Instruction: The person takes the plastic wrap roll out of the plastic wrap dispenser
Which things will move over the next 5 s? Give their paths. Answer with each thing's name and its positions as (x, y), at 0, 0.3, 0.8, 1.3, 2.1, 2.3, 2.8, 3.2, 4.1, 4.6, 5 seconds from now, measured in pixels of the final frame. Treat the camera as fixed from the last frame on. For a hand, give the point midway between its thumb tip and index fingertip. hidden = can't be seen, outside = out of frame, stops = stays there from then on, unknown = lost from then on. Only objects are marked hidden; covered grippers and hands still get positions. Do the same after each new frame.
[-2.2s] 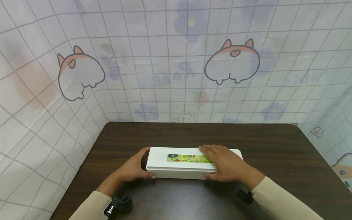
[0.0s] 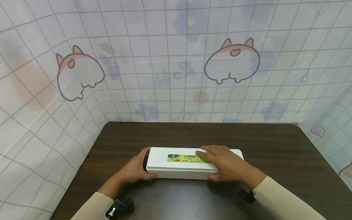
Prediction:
right hand: (201, 162) (198, 162) (199, 162) (201, 163) (203, 158) (203, 157) (204, 161) (205, 160) (208, 159) (207, 156) (209, 158)

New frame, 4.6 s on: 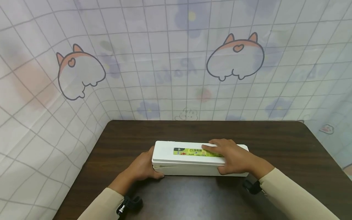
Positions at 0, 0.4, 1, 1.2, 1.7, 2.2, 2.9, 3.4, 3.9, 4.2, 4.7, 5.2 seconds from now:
right hand: (209, 154) (211, 157) (212, 156) (211, 159) (213, 155) (214, 156) (230, 156) (232, 157) (225, 160) (218, 152) stops

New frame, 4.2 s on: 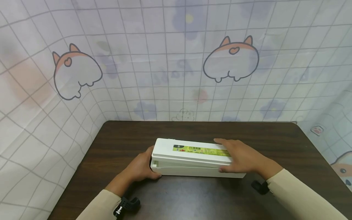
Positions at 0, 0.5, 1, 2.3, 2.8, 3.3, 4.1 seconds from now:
white dispenser lid with green label: (201, 151) (201, 151) (202, 150) (221, 142) (228, 143) (233, 142) (241, 144)
right hand: (214, 152) (210, 152) (212, 151) (232, 146) (237, 147) (242, 147) (249, 149)

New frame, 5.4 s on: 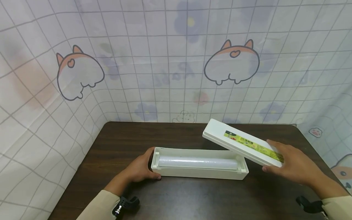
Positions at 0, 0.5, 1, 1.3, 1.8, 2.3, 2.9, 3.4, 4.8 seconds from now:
white dispenser lid with green label: (253, 145) (258, 145) (264, 146) (268, 147) (274, 148) (278, 149) (283, 151) (287, 153) (287, 159)
right hand: (261, 152) (264, 152) (270, 153) (273, 153) (279, 154) (283, 156) (289, 158) (293, 159) (291, 165)

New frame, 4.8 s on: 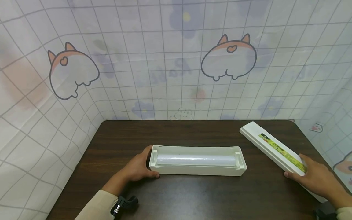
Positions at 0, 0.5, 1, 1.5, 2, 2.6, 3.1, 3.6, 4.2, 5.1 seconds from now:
right hand: (289, 160) (287, 159) (275, 156) (262, 155) (251, 156) (240, 159) (236, 161) (233, 161) stops

